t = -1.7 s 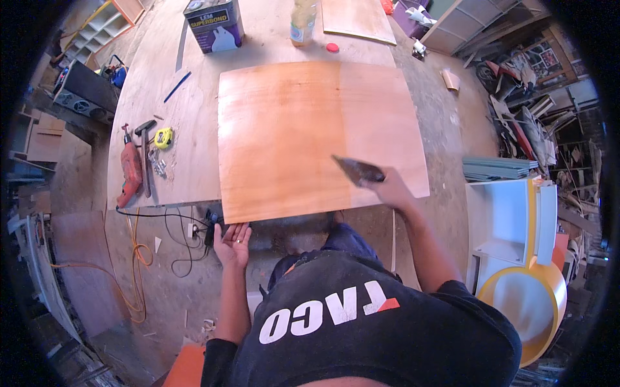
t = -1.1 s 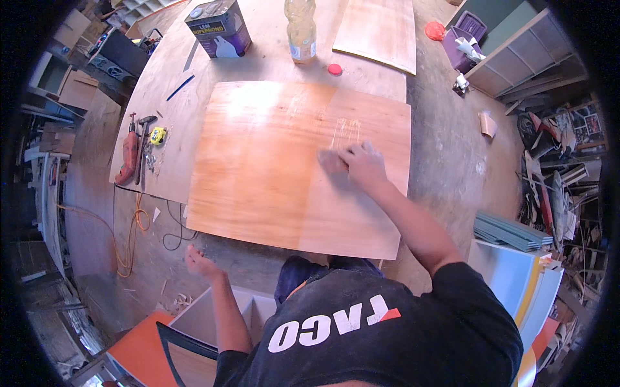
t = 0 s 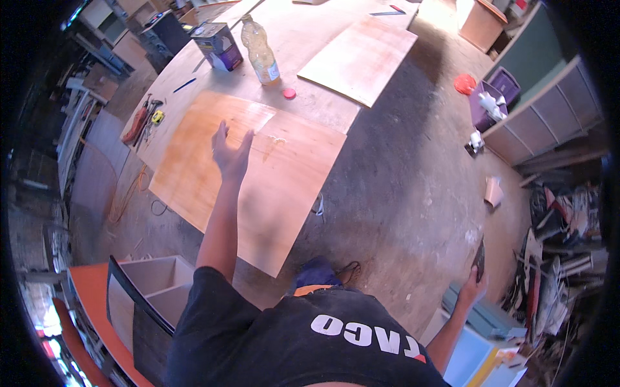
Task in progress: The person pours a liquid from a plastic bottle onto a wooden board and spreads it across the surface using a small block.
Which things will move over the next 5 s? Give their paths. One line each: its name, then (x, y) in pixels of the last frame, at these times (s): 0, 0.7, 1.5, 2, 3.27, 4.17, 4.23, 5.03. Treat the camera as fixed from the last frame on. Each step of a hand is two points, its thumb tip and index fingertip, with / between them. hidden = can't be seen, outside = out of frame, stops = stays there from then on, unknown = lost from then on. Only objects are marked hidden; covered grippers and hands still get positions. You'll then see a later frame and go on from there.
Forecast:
dark flat glue scraper: (479, 261) (503, 208) (450, 77) (457, 106) (459, 108) stops
clear plastic bottle of yellow liquid: (260, 52) (261, 50) (218, 96) (199, 122) (202, 115) (216, 105) (217, 105) (213, 116)
left hand: (250, 134)/(224, 123) (272, 52)/(254, 47) (223, 127)/(191, 104) (222, 147)/(199, 130) (219, 139)/(204, 125) (229, 128)/(220, 113) (230, 127)/(221, 112) (223, 135)/(220, 121)
right hand: (474, 268)/(480, 265) (500, 213)/(503, 213) (451, 83)/(450, 84) (457, 108)/(457, 110) (460, 112)/(459, 113) stops

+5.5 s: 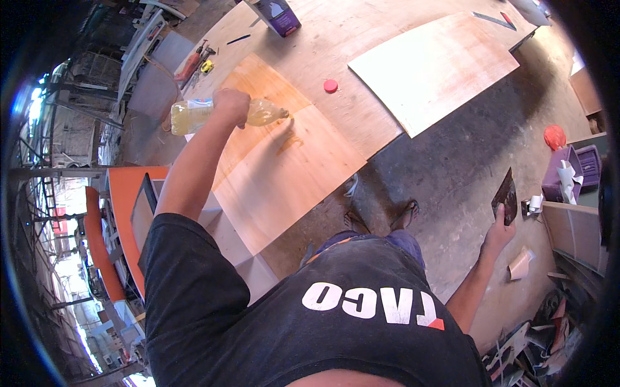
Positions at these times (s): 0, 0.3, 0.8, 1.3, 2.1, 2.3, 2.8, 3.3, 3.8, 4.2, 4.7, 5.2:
dark flat glue scraper: (505, 197) (498, 190) (310, 147) (271, 157) (354, 112) (374, 84) (415, 68) (418, 68) (401, 58) (299, 105) (311, 111) (292, 115)
clear plastic bottle of yellow liquid: (227, 115) (222, 134) (219, 188) (209, 206) (154, 128) (230, 53) (308, 15) (309, 12) (314, 13) stops
left hand: (238, 127)/(241, 110) (234, 144)/(235, 127) (227, 198)/(220, 178) (215, 218)/(210, 196) (141, 131)/(142, 123) (233, 50)/(225, 49) (323, 16)/(302, 13) (328, 17)/(295, 6) (301, 27)/(250, 30) (236, 252)/(235, 258) (366, 301)/(371, 303) (369, 285)/(372, 288)
right hand: (501, 204)/(502, 202) (494, 198)/(496, 195) (332, 159)/(317, 141) (285, 160)/(270, 150) (362, 121)/(356, 118) (380, 93)/(373, 90) (420, 77)/(415, 74) (423, 75)/(418, 74) (408, 62)/(402, 57) (308, 90)/(295, 100) (313, 99)/(307, 108) (293, 98)/(288, 108)

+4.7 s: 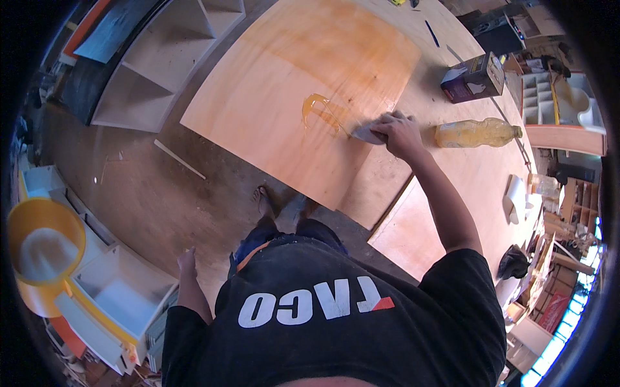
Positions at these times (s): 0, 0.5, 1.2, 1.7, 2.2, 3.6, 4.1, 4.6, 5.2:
dark flat glue scraper: (369, 133) (360, 112) (339, 150) (352, 199) (333, 159) (319, 156) (318, 111) (334, 84) (302, 129)
left hand: (193, 246)/(193, 251) (209, 243)/(207, 245) (212, 230)/(208, 231) (208, 220)/(204, 221) (196, 208)/(195, 209) (182, 176)/(180, 178) (162, 153)/(160, 152) (161, 165)/(159, 170) (253, 87)/(267, 74)
right hand: (384, 134)/(372, 128) (380, 112)/(367, 106) (360, 155)/(347, 147) (367, 196)/(355, 195) (348, 174)/(337, 163) (334, 169)/(328, 161) (328, 133)/(328, 115) (346, 100)/(341, 91) (308, 143)/(310, 132)

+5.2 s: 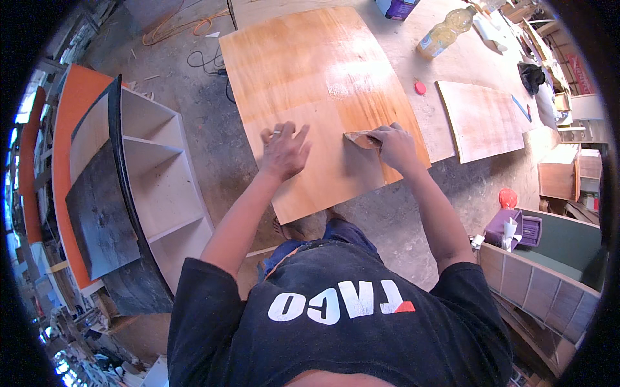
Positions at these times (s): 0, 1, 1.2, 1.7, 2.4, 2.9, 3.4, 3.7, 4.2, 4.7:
dark flat glue scraper: (363, 138) (386, 217) (378, 178) (317, 109) (344, 176) (299, 120) (296, 116) (320, 183) (329, 144) (292, 110)
left hand: (305, 145)/(302, 127) (234, 269)/(229, 265) (236, 273)/(232, 269) (300, 230)/(297, 208) (242, 276)/(235, 269) (238, 259)/(234, 256) (254, 267)/(253, 271) (243, 255)/(241, 256) (240, 261)/(238, 261) (238, 245)/(236, 244)
right hand: (378, 143)/(370, 135) (399, 213)/(394, 210) (392, 189)/(385, 183) (335, 108)/(323, 101) (362, 173)/(354, 170) (322, 126)/(307, 117) (315, 117)/(308, 114) (338, 183)/(331, 179) (333, 154)/(330, 146) (308, 116)/(304, 112)

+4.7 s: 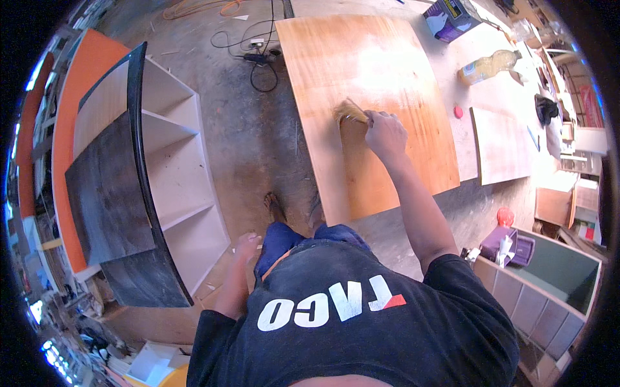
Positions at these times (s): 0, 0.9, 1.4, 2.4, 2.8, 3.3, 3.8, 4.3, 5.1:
dark flat glue scraper: (354, 112) (322, 152) (362, 176) (334, 230) (480, 206) (446, 145) (432, 130) (453, 197) (422, 164)
left hand: (260, 238)/(256, 237) (232, 209)/(230, 207) (232, 212)/(230, 208) (251, 233)/(247, 228) (286, 199)/(293, 207) (288, 186)/(303, 193) (298, 241)/(300, 247) (312, 235)/(312, 242) (367, 262)/(356, 234)
right hand: (369, 122)/(365, 117) (332, 162)/(333, 155) (365, 193)/(367, 185) (351, 238)/(347, 230) (482, 213)/(480, 204) (455, 156)/(450, 145) (447, 133)/(439, 131) (465, 193)/(457, 188) (439, 166)/(432, 164)

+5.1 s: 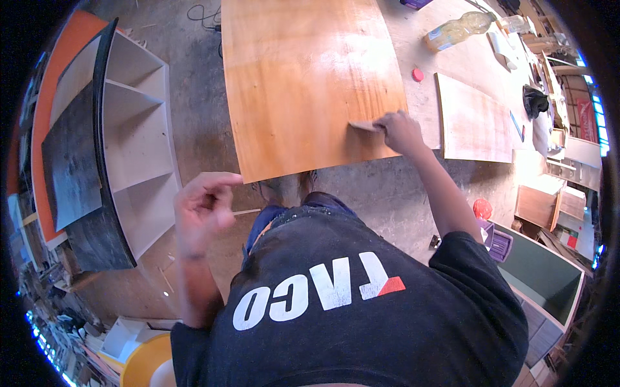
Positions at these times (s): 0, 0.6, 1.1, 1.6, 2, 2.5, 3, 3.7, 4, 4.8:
dark flat glue scraper: (365, 126) (331, 119) (338, 159) (295, 119) (291, 171) (294, 128) (261, 170) (393, 84) (401, 92) (349, 101)
left hand: (228, 213)/(231, 183) outside outside (132, 378)/(128, 365) (168, 205)/(171, 208) (189, 188)/(188, 188) (174, 156)/(174, 155) (154, 106)/(153, 107) (161, 88)/(159, 89) (188, 47)/(188, 48)
right hand: (386, 128)/(378, 126) (355, 121)/(342, 111) (361, 161)/(351, 157) (320, 121)/(310, 113) (314, 173)/(306, 169) (310, 143)/(305, 133) (266, 183)/(270, 174) (399, 100)/(402, 96) (401, 107)/(405, 99) (349, 122)/(351, 111)

